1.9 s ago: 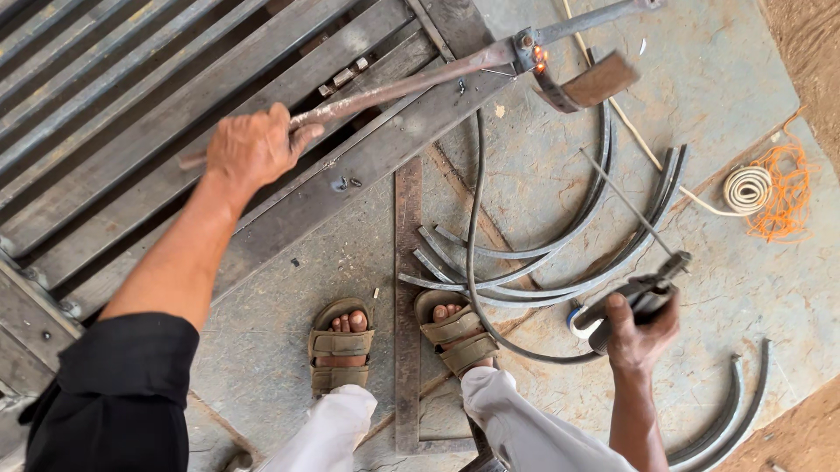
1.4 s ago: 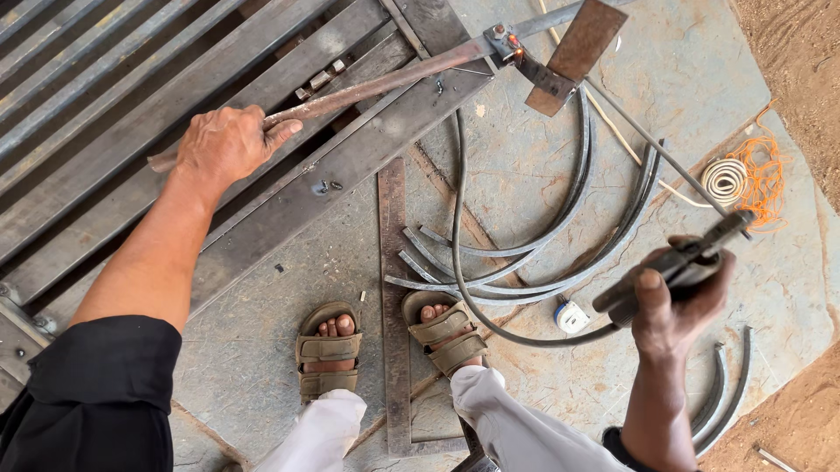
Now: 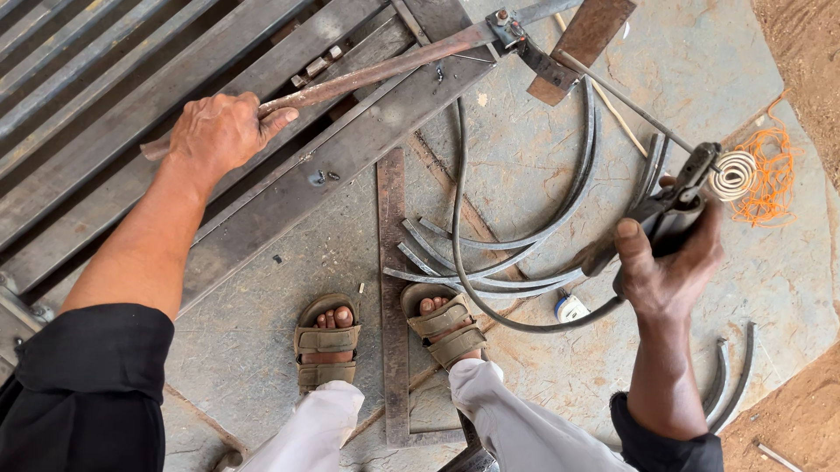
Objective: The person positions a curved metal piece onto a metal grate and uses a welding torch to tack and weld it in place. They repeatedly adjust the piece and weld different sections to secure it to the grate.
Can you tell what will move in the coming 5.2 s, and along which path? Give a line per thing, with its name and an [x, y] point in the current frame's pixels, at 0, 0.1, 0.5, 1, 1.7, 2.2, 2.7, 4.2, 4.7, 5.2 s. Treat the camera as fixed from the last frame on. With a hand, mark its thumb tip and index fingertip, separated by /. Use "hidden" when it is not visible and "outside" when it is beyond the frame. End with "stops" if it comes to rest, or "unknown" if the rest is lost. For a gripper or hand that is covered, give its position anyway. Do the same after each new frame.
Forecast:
black welding electrode holder with rod: [664, 214] [661, 208] [666, 212] [656, 204] [651, 197] [650, 197] [648, 198] stops
right hand: [622, 219]/[666, 190] [617, 218]/[664, 189] [621, 220]/[666, 189] [612, 213]/[657, 187] [607, 207]/[650, 180] stops

